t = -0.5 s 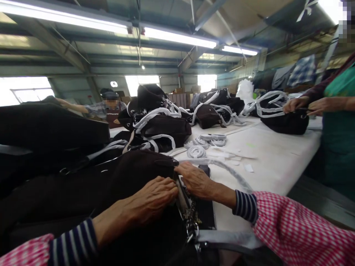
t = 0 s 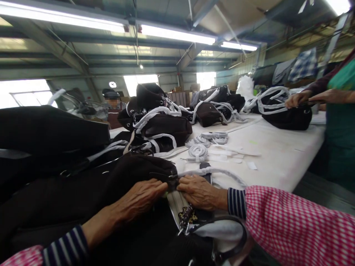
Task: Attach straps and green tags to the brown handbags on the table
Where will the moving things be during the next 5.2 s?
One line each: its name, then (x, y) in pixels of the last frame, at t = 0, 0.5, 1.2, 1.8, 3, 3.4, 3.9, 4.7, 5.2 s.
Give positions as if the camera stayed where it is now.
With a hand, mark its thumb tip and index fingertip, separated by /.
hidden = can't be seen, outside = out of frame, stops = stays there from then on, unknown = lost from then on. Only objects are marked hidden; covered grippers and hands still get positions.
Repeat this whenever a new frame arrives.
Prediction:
dark brown handbag with braided charm: (147, 214) (149, 219) (153, 217) (153, 217) (153, 214) (154, 212) (151, 211) (150, 214) (154, 199)
small green tag: (165, 193) (166, 186) (166, 179) (166, 178) (184, 176) (183, 177) (180, 189) hidden hidden
left hand: (161, 193)/(163, 200) (155, 186)/(156, 192) (164, 178)/(163, 181) (164, 177)/(163, 181) (174, 195)/(182, 198) (172, 201)/(183, 197) (168, 192)/(171, 196) (172, 208)/(177, 205) (171, 216)/(178, 199)
right hand: (183, 194)/(180, 195) (183, 187)/(181, 186) (180, 185)/(178, 183) (181, 182)/(177, 183) (186, 176)/(191, 179) (184, 179)/(190, 180) (184, 190)/(190, 189) (183, 194)/(182, 196) (187, 210)/(188, 207)

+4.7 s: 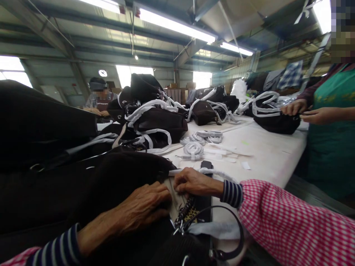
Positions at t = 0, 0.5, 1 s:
dark brown handbag with braided charm: (141, 214) (146, 197) (147, 186)
left hand: (166, 208)/(171, 204) (164, 216)/(171, 197) unknown
right hand: (177, 192)/(177, 194) (181, 209)/(182, 206) (170, 185)/(166, 184)

